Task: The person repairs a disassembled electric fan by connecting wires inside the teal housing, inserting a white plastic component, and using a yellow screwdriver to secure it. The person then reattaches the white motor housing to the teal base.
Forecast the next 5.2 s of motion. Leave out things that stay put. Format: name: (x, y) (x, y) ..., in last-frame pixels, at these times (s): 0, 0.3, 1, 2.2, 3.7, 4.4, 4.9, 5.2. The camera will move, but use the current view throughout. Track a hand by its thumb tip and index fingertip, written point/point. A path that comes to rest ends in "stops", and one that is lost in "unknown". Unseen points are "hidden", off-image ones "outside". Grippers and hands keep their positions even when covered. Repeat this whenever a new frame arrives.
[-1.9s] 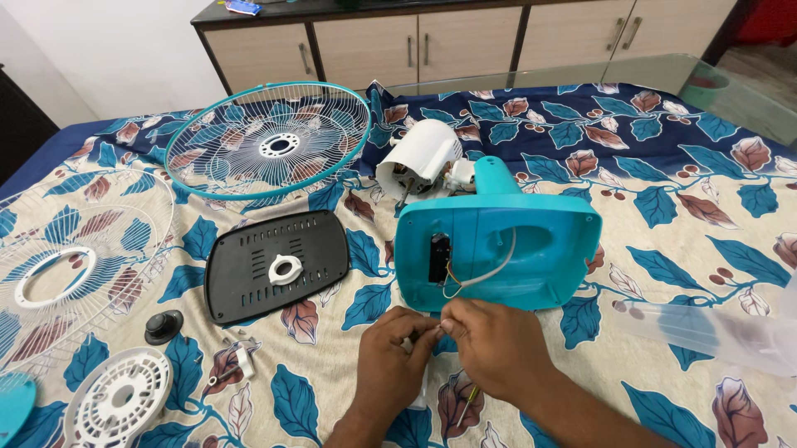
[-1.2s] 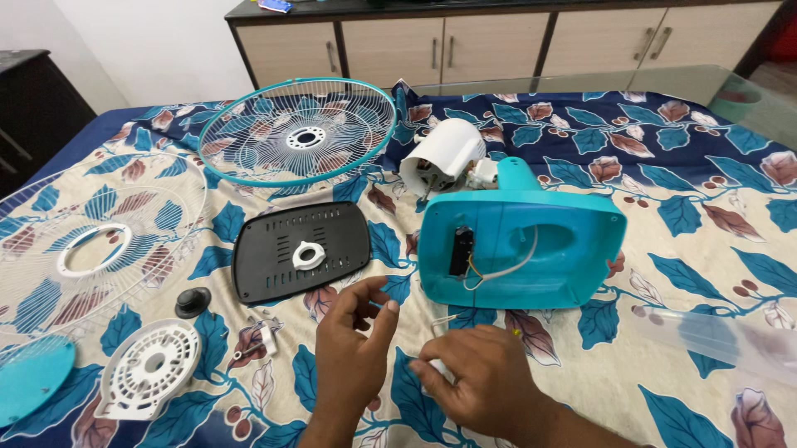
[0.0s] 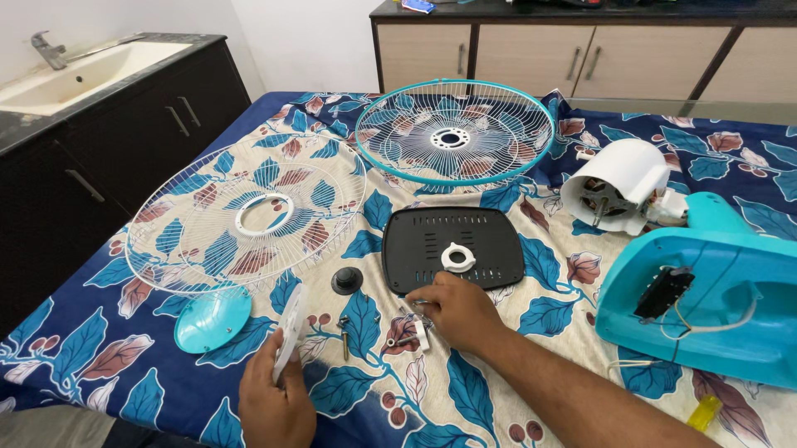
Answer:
white round perforated motor cover: (290, 330) (291, 331) (349, 350) (451, 325) stops
white cylindrical capacitor: hidden hidden hidden (582, 416) (774, 354) (767, 360) (758, 332) (744, 323)
teal fan base with white motor: (716, 305) (716, 305) (716, 305) (716, 305) (716, 305) (716, 305) (733, 304) (718, 302)
left hand: (292, 350)/(278, 333) (295, 352)/(277, 333) (318, 367)/(298, 351) (591, 406)/(564, 393) (774, 370)/(774, 364) (786, 383)/(766, 351) (768, 372)/(765, 320) (768, 380)/(747, 317)
right hand: (422, 310)/(411, 300) (421, 310)/(420, 305) (513, 402)/(522, 391) (734, 391)/(733, 395) (761, 385)/(788, 353) (781, 362)/(753, 347) (782, 326)/(760, 344) (772, 320)/(746, 333)

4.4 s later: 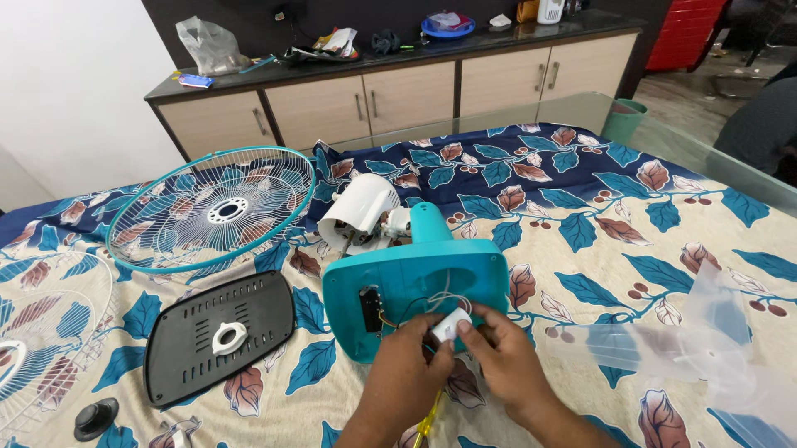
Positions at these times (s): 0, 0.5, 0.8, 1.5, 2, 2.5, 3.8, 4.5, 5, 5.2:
white cylindrical capacitor: (451, 327) (447, 305) (440, 301) (434, 299) (435, 299) (433, 300) (433, 303) (421, 303) stops
left hand: (450, 345)/(442, 322) (431, 343)/(415, 304) (442, 347)/(414, 304) (425, 329)/(412, 295) (425, 318)/(412, 290) (421, 313)/(412, 293) (422, 315)/(411, 293) (420, 313)/(411, 291) stops
right hand: (463, 324)/(456, 316) (455, 295)/(453, 314) (451, 292)/(446, 308) (447, 297)/(440, 306) (452, 296)/(442, 308) (447, 299)/(446, 313) (447, 345)/(442, 339) (426, 303)/(426, 298) stops

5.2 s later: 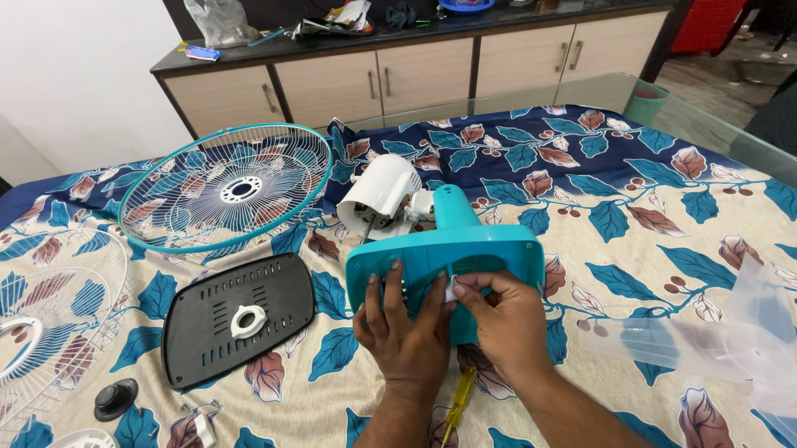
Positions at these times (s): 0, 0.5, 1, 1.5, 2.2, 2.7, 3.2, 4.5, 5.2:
yellow screwdriver: (458, 399) (458, 399) (458, 399) (458, 399) (458, 399) (458, 399) (458, 399) (453, 374) (474, 426)
left hand: (452, 301)/(441, 276) (449, 301)/(439, 278) (447, 299)/(438, 276) (446, 298)/(438, 276) (447, 298)/(438, 278) (448, 301)/(439, 280) (453, 301)/(438, 278) (405, 305)/(396, 291) (459, 418)/(454, 418)
right hand: (458, 288)/(459, 282) (455, 288)/(454, 283) (451, 286)/(454, 272) (453, 285)/(455, 276) (453, 286)/(458, 277) (450, 283)/(465, 283) (451, 353)/(467, 345) (460, 394)/(457, 365) (475, 373)/(460, 373)

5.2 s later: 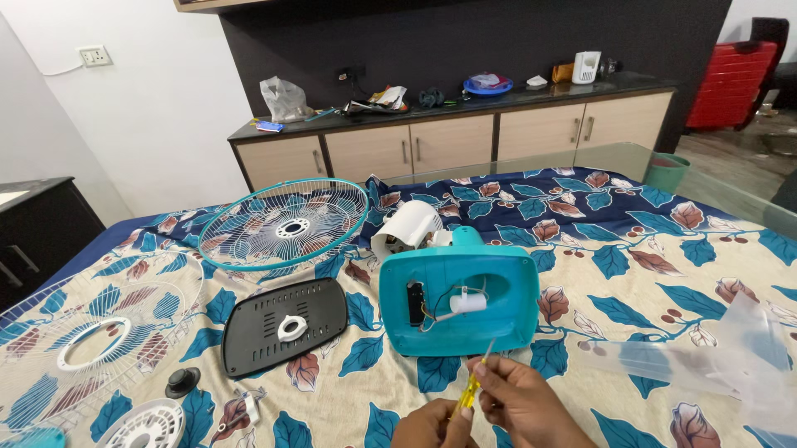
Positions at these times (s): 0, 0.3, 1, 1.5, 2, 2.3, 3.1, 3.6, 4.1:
yellow screwdriver: (471, 389) (457, 369) (472, 345) (473, 344) (475, 344) (476, 344) (480, 344) (479, 343) (489, 342)
left hand: (466, 412)/(463, 418) (461, 393)/(472, 403) (481, 375)/(493, 373) (488, 374)/(485, 375) (493, 378)/(484, 380) (495, 379)/(487, 380) (499, 377)/(491, 379) (497, 376)/(491, 379) (443, 350)/(427, 364)
right hand: (479, 370)/(468, 373) (464, 369)/(448, 365) (473, 340)/(461, 339) (481, 335)/(462, 334) (482, 337)/(462, 335) (484, 337)/(463, 336) (486, 334)/(469, 340) (484, 332)/(468, 345) (488, 330)/(482, 350)

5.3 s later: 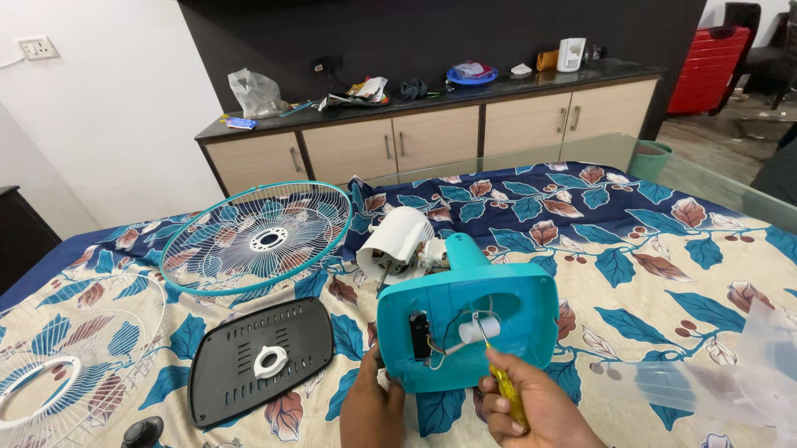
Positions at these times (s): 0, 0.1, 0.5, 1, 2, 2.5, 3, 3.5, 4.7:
yellow screwdriver: (503, 383) (506, 386) (501, 368) (511, 365) (499, 390) (503, 387) (508, 386) (513, 362) (507, 368)
right hand: (500, 350)/(494, 373) (492, 352)/(493, 373) (509, 352)/(490, 376) (507, 338)/(490, 358) (497, 364)/(479, 384) (509, 362)/(491, 381) (507, 356)/(502, 368) (497, 364)/(509, 350) (493, 367)/(508, 361)

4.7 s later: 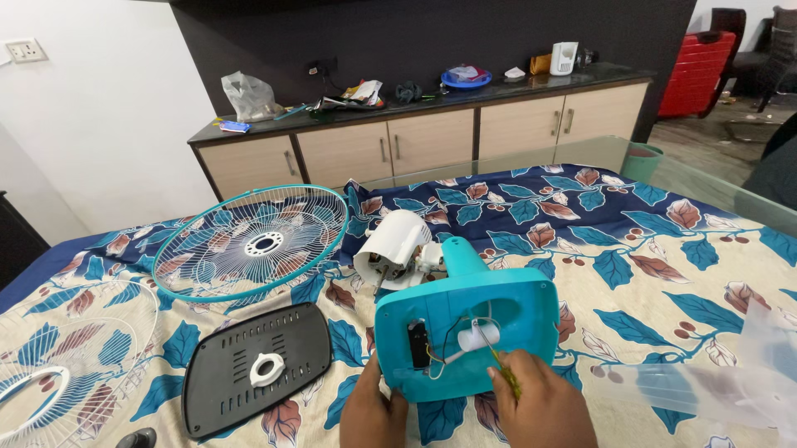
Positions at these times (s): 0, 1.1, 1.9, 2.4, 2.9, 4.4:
yellow screwdriver: (507, 373) (498, 350) (511, 389) (495, 342) (505, 379) outside
left hand: (397, 394)/(381, 336) (401, 396)/(381, 338) (401, 399)/(378, 339) (401, 395)/(383, 337) (405, 399)/(386, 339) outside
right hand: (493, 372)/(507, 366) (500, 359)/(508, 362) (486, 360)/(487, 364) (492, 346)/(498, 363) (497, 341)/(483, 357) outside/(262, 417)

